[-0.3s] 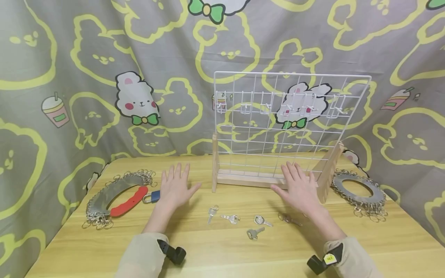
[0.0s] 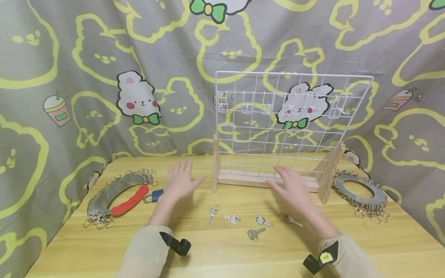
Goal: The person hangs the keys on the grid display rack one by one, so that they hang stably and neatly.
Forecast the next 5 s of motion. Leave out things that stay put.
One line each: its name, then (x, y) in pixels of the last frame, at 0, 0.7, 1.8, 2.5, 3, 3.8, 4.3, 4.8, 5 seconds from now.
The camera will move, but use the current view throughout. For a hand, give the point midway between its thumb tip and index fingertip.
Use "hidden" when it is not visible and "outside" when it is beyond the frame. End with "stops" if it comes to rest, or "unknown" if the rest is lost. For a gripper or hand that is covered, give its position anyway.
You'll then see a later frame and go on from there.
small silver key with ring: (213, 214) (213, 214) (213, 211) (213, 212) (215, 209) (239, 180) (244, 157) (235, 133) (224, 128)
left hand: (197, 166) (217, 144) (217, 140) stops
right hand: (272, 175) (227, 195) (217, 210) (219, 212) (222, 207) (238, 175) (245, 150) (234, 124) (226, 117)

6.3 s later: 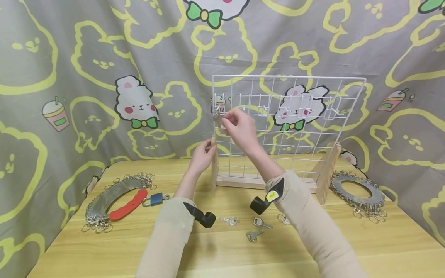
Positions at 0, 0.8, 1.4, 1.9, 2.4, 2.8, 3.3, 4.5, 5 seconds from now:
shiny silver key with ring: (230, 221) (230, 221) (230, 221) (230, 221) (231, 222) (237, 215) (245, 204) (253, 151) (247, 131)
right hand: (224, 119) (240, 164) (237, 204) (234, 221) (237, 221) (241, 213) (245, 203) (253, 146) (247, 124)

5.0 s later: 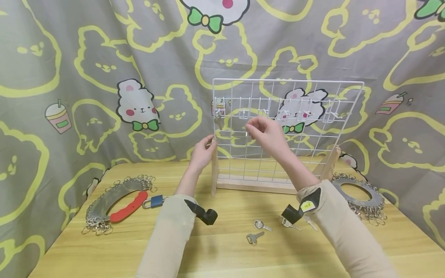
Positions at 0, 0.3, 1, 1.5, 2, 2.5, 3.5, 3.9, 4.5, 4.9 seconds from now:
shiny silver key with ring: (247, 133) (245, 124) stops
right hand: (247, 127) (246, 116) (246, 113) (247, 117) (254, 134) (262, 174) (259, 226) (260, 231) (261, 223) (264, 209)

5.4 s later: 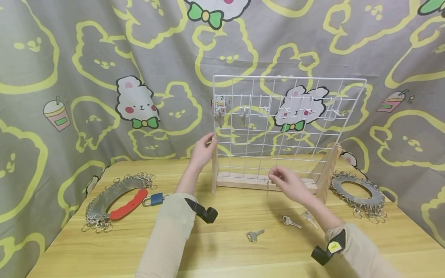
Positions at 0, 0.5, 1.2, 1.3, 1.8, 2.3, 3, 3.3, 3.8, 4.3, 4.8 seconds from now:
round-headed silver key with ring: (268, 187) (270, 161) (269, 134) (269, 132) (268, 124) (265, 124) stops
right hand: (270, 179) (275, 150) (274, 122) (274, 120) (274, 110) (272, 113) (273, 135) (269, 155) (260, 194) (254, 228) (252, 244)

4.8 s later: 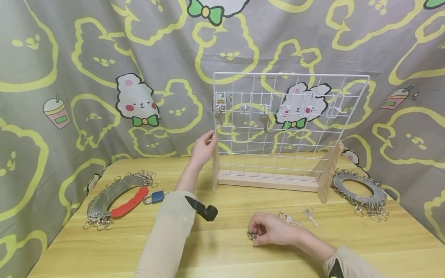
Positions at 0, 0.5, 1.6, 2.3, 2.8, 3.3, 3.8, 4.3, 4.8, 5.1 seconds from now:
dark gray key with ring: (252, 236) (250, 231) (269, 200) (281, 170) (289, 148) (290, 126) (290, 120) stops
right hand: (252, 242) (253, 237) (270, 197) (285, 163) (293, 138) (296, 117) (296, 110) (295, 111) (296, 117) (296, 128)

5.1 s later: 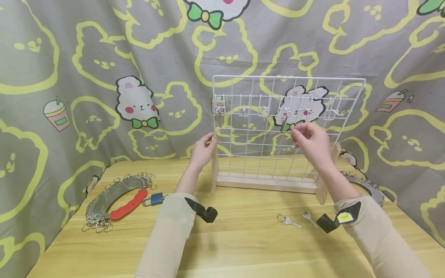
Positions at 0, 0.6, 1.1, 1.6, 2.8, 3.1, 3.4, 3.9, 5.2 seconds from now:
long silver key with ring: (291, 222) (291, 222) (291, 222) hidden (282, 216) (286, 214) (283, 205) (289, 186) (316, 130)
right hand: (294, 130) (293, 167) (285, 197) (281, 219) (282, 215) (283, 209) (286, 201) (294, 184) (319, 119)

